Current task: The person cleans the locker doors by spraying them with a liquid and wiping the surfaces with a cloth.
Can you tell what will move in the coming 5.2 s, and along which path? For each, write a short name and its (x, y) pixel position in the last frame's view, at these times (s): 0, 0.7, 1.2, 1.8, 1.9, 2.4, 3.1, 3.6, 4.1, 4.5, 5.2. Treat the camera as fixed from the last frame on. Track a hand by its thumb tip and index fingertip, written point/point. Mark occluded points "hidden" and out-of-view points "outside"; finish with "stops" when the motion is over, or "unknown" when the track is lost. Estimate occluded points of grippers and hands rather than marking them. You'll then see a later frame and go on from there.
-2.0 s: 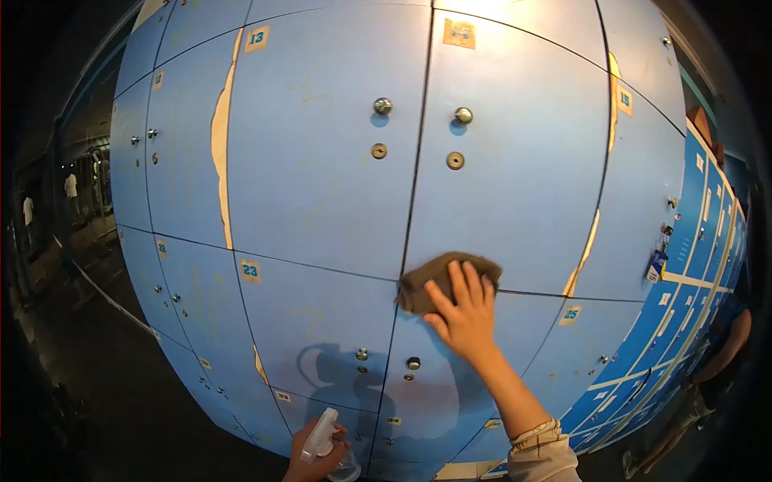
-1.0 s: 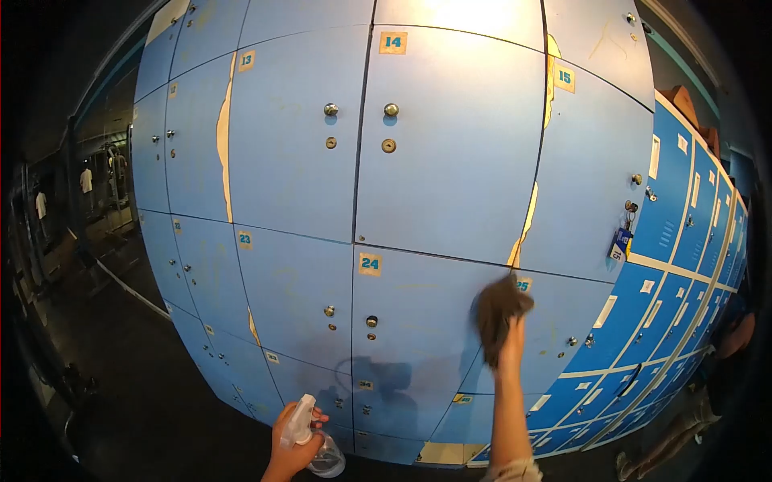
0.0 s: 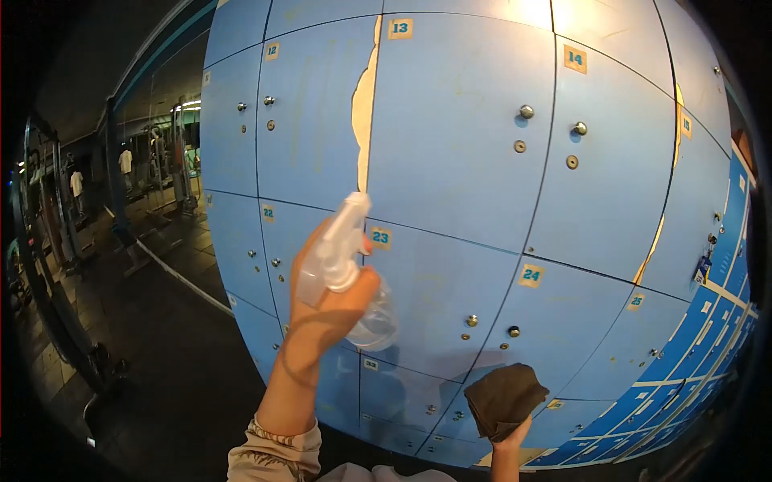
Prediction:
dark brown cleaning cloth: (504, 400) (579, 290) (436, 202) (409, 33) (401, 70) (389, 186) (394, 75) (393, 185) (429, 21) (444, 174) (481, 18)
clear spray bottle with white nozzle: (353, 277) (370, 281) (319, 325) (312, 334) (312, 335) (313, 340) (317, 349) (327, 352) (321, 352) stops
left hand: (366, 270)/(364, 212) (381, 282)/(390, 259) (330, 321)/(330, 301) (322, 333)/(319, 315) (321, 334)/(319, 315) (322, 337)/(320, 313) (326, 347)/(324, 323) (338, 354)/(335, 324) (332, 353)/(329, 326) stops
right hand: (534, 398)/(518, 380) (549, 309)/(573, 283) (423, 239)/(406, 208) (387, 54)/(385, 25) (382, 97)/(375, 66) (383, 219)/(362, 188) (373, 100)/(368, 69) (383, 216)/(365, 184) (410, 24)/(414, 3) (428, 196)/(420, 163) (467, 20)/(468, 3)

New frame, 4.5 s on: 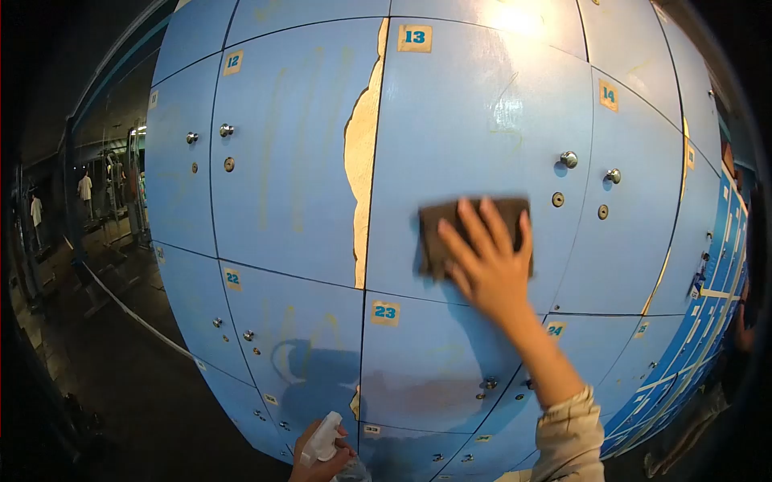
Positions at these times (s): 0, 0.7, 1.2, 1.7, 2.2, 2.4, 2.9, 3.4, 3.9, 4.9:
dark brown cleaning cloth: (474, 237) (519, 37) (471, 261) (481, 159) (520, 63) (478, 217) (482, 196) (511, 54) (463, 296) (464, 284)
clear spray bottle with white nozzle: (332, 449) (328, 448) (334, 447) (340, 445) (333, 450) (339, 448) (345, 449) (342, 450) (359, 450) (361, 455)
left hand: (346, 449)/(332, 415) (346, 447)/(329, 414) (349, 447)/(335, 414) (360, 450)/(346, 416) (349, 450)/(334, 418) (356, 449)/(341, 416) (364, 452)/(350, 417) (358, 452)/(345, 420) (371, 450)/(365, 420) (371, 452)/(366, 429)
right hand: (450, 263)/(445, 225) (502, 37)/(503, 17) (458, 301)/(443, 270) (477, 181)/(457, 164) (493, 78)/(498, 48) (467, 257)/(458, 225) (483, 216)/(465, 203) (485, 70)/(489, 36) (458, 316)/(434, 305) (463, 306)/(445, 290)

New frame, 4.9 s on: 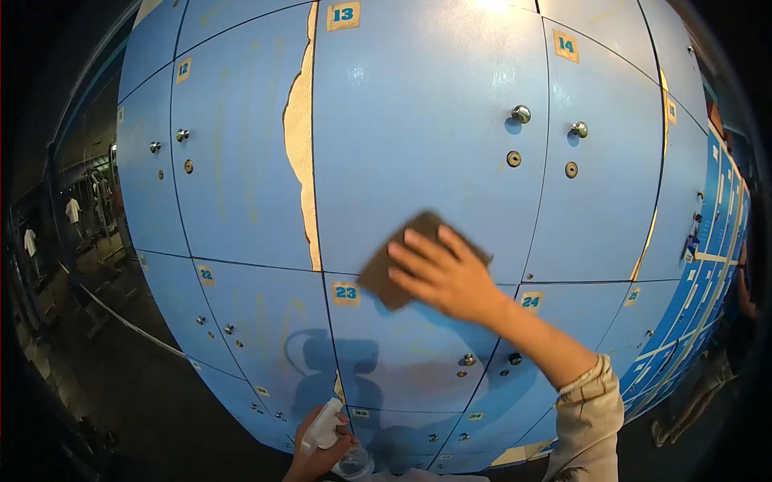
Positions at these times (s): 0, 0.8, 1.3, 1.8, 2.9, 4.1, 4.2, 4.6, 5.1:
dark brown cleaning cloth: (420, 258) outside (426, 282) (433, 33) (420, 136) (417, 179) (423, 100) outside (438, 267)
left hand: (345, 436)/(338, 413) (359, 438)/(348, 401) (358, 440)/(350, 407) (360, 440)/(354, 406) (359, 443)/(351, 408) (359, 444)/(353, 413) (360, 446)/(354, 413) (354, 446)/(345, 412) (365, 446)/(360, 411)
right hand: (421, 281)/(398, 266) (448, 9)/outside (426, 301)/(404, 289) (447, 50)/(430, 23) (440, 157)/(413, 125) (436, 199)/(412, 170) (441, 122)/(418, 88) (422, 11)/outside (414, 295)/(414, 259)

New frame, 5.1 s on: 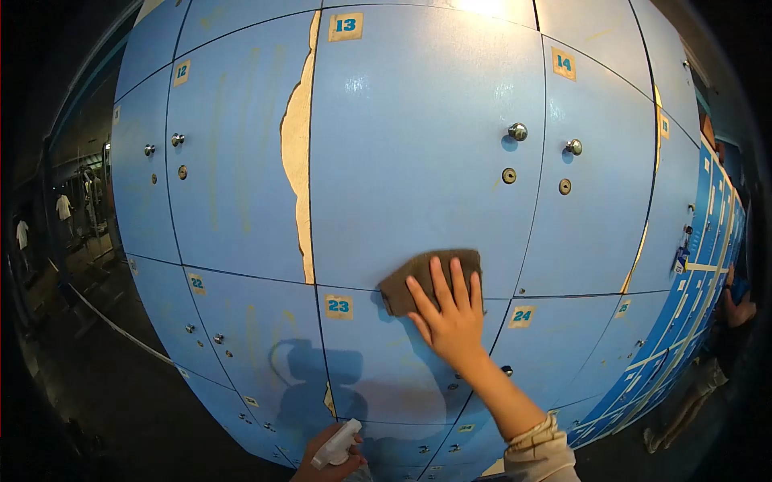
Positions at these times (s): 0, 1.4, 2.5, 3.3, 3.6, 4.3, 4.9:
dark brown cleaning cloth: (432, 282) (427, 281) (439, 173) (446, 22) (441, 58) (497, 199) (483, 258)
clear spray bottle with white nozzle: (343, 453) (337, 448) (331, 449) (319, 446) (321, 449) (331, 448) (351, 447)
left hand: (358, 458)/(352, 423) (352, 451)/(345, 418) (347, 451)/(341, 426) (334, 450)/(325, 418) (338, 455)/(329, 420) (349, 455)/(345, 423) (366, 453)/(362, 422)
right hand: (407, 310)/(408, 274) (414, 302)/(405, 268) (415, 195)/(423, 145) (430, 18)/outside (421, 68)/(433, 31) (484, 215)/(502, 175) (462, 283)/(469, 244)

